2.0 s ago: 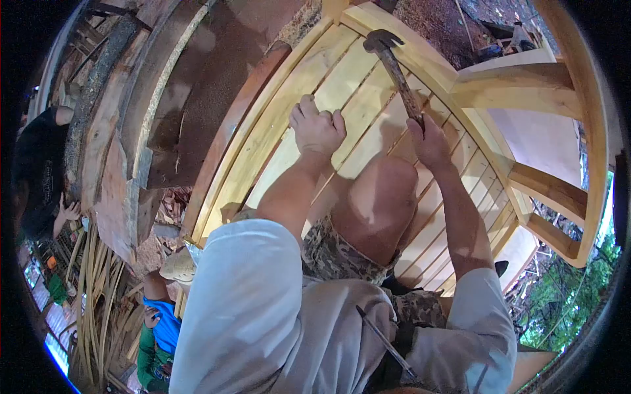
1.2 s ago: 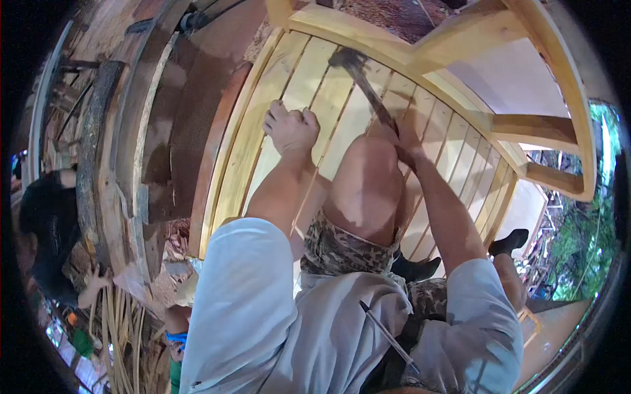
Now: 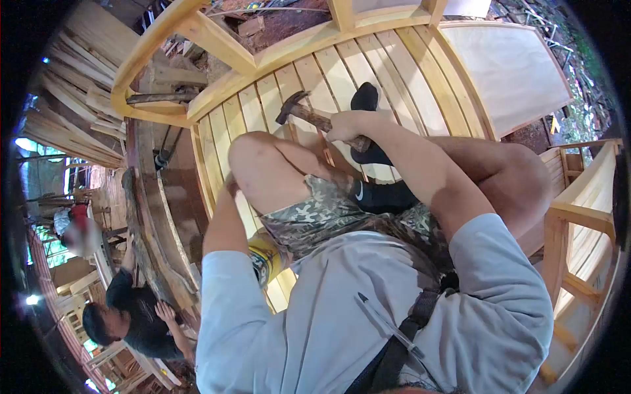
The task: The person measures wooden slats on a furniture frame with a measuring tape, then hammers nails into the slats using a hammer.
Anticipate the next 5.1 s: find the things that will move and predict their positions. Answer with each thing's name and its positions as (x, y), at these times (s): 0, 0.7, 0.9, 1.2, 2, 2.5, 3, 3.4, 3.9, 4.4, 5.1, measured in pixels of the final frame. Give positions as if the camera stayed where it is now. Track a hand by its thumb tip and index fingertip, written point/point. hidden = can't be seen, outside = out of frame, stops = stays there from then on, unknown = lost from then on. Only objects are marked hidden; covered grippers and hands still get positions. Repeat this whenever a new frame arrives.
claw hammer with wooden handle: (319, 121) (328, 123) (328, 123) (322, 129) (324, 102) (329, 103) (329, 114) (298, 114) (298, 115) (323, 116) (321, 113)
left hand: (246, 166)/(246, 168) (283, 103)/(273, 108) (291, 100)/(286, 98) (301, 94)/(295, 101) (308, 101)/(296, 103) (308, 101)/(298, 107) (297, 106)/(289, 112) (283, 105)/(279, 108) (282, 106)/(277, 106) (281, 106)/(276, 105) (244, 117)/(233, 123)
right hand: (329, 142)/(343, 138) (336, 139)/(345, 134) (331, 141)/(341, 138) (317, 134)/(322, 137) (315, 99)/(319, 105) (317, 99)/(322, 104) (317, 109)/(322, 113) (289, 111)/(293, 114) (289, 112)/(293, 116) (317, 122)/(323, 126) (316, 121)/(321, 124)

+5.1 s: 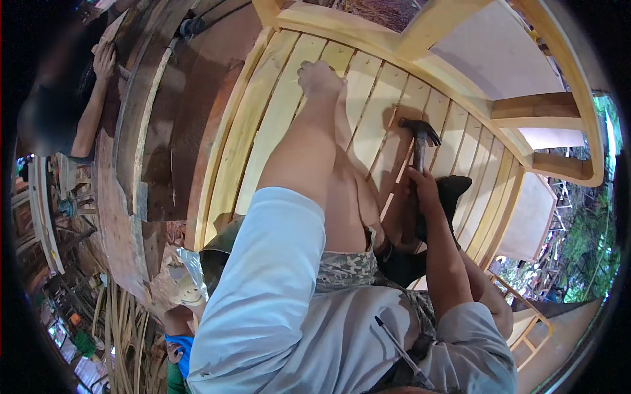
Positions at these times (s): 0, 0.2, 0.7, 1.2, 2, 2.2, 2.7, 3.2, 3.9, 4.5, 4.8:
claw hammer with wooden handle: (419, 165) (418, 166) (418, 163) (417, 165) (414, 173) (415, 174) (414, 170) (414, 166) (386, 101) (408, 81) (372, 85)
left hand: (343, 84)/(324, 74) (344, 82)/(320, 75) (338, 83)/(323, 78) (343, 82)/(322, 75) (342, 82)/(324, 73) (347, 85)/(331, 76) (353, 106)/(337, 81) (361, 105)/(347, 87) (346, 108)/(342, 85) (338, 106)/(340, 92) (344, 105)/(340, 89)
right hand: (410, 167)/(409, 173) (410, 168)/(409, 174) (409, 168)/(409, 172) (410, 168)/(409, 174) (408, 175)/(404, 179) (408, 175)/(404, 179) (406, 177)/(401, 178) (404, 176)/(403, 179) (385, 126)/(386, 136) (383, 106)/(379, 109) (371, 108)/(375, 109)

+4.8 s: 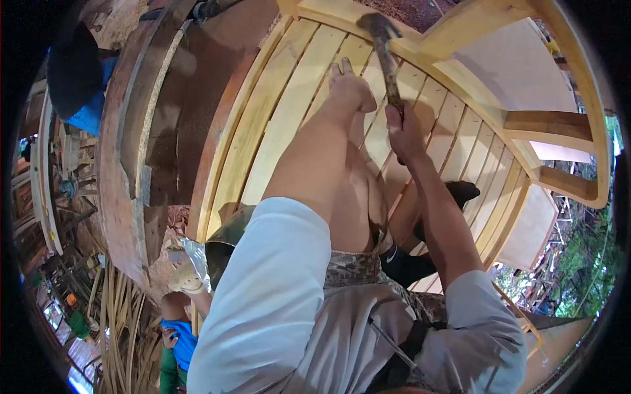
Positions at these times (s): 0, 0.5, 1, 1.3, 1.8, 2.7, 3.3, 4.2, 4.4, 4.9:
claw hammer with wooden handle: (391, 84) (413, 121) (457, 175) (454, 179) (448, 171) (446, 169) (450, 174) (430, 162) (438, 162) (431, 155)
left hand: (360, 101)/(357, 83) (362, 99)/(357, 82) (398, 122)/(385, 107) (433, 144)/(411, 129) (432, 135)/(412, 121) (432, 135)/(412, 122) (431, 143)/(416, 133) (419, 128)/(406, 120) (412, 115)/(397, 109) (408, 118)/(399, 110)
right hand: (388, 108)/(392, 108) (408, 146)/(409, 155) (445, 190)/(439, 198) (452, 190)/(437, 196) (440, 174)/(434, 177) (438, 172)/(434, 177) (440, 180)/(436, 182) (418, 184)/(423, 183) (422, 176)/(421, 179) (424, 158)/(415, 164)

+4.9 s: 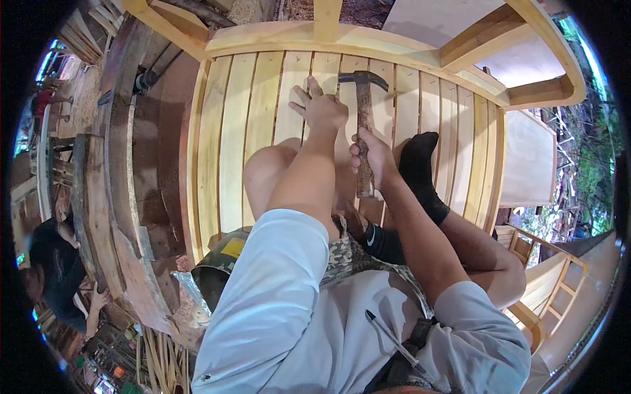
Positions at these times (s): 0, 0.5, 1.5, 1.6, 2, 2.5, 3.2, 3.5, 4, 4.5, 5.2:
claw hammer with wooden handle: (366, 125) (360, 130) (371, 138) (372, 140) (370, 134) (356, 124) (355, 125) (376, 133) (380, 147) (368, 131) (366, 135)
left hand: (336, 102)/(328, 98) (336, 101)/(327, 97) (311, 87)/(299, 79) (336, 92)/(327, 81) (365, 132)/(351, 110) (359, 137)/(344, 110) (351, 135)/(346, 106) (363, 138)/(347, 121) (356, 134)/(345, 124) (353, 134)/(345, 119) (354, 135)/(347, 116)
right hand: (359, 130)/(353, 141) (353, 137)/(347, 145) (366, 161)/(362, 167) (371, 163)/(366, 167) (370, 170)/(377, 161) (358, 152)/(366, 137) (359, 154)/(362, 145) (372, 166)/(371, 170) (368, 173)/(370, 179) (369, 170)/(377, 168) (364, 176)/(371, 168)

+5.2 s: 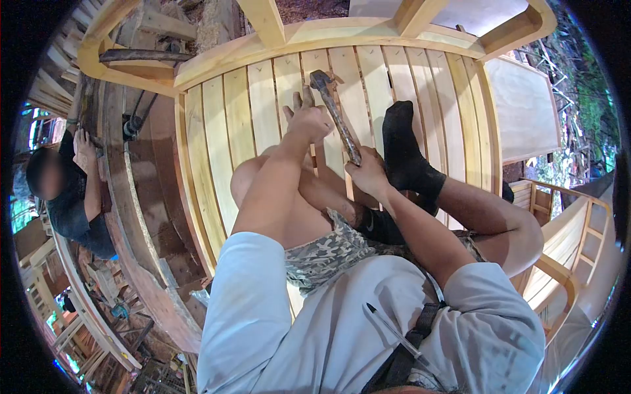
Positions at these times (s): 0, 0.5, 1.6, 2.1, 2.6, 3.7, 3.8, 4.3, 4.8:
claw hammer with wooden handle: (341, 124) (342, 124) (346, 116) (349, 97) (368, 82) (356, 78) (373, 74) (368, 82) (346, 96)
right hand: (350, 164)/(356, 155) (349, 165)/(357, 162) (346, 138)/(352, 147) (350, 112)/(358, 123) (368, 98)/(365, 109) (352, 96)/(356, 103) (358, 96)/(358, 97) (353, 117)/(355, 116) (345, 113)/(355, 113)

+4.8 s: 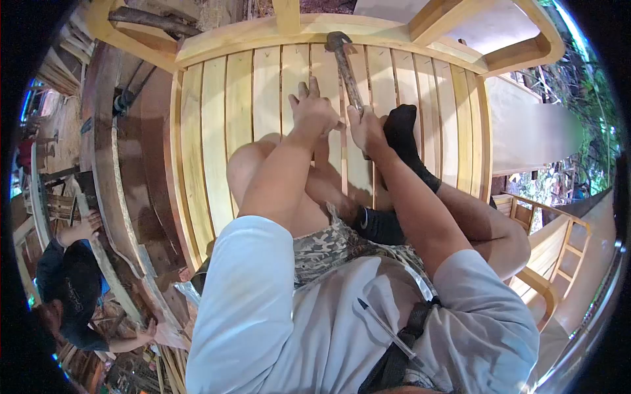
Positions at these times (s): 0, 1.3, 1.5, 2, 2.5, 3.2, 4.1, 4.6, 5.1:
claw hammer with wooden handle: (353, 93) (320, 98) (312, 89) (307, 86) (359, 119) (329, 114) (331, 115) (330, 112) (327, 101)
left hand: (340, 125)/(326, 104) (271, 92)/(261, 85) (270, 89)/(264, 84) (276, 89)/(261, 85) (280, 81)/(273, 77) (282, 94)/(278, 79) (289, 101)/(279, 74) stops
right hand: (350, 108)/(359, 110) (317, 135)/(320, 137) (313, 120)/(320, 130) (309, 110)/(321, 118) (357, 143)/(354, 153) (333, 144)/(342, 150) (331, 146)/(339, 148) (331, 145)/(340, 147) (327, 134)/(338, 136)

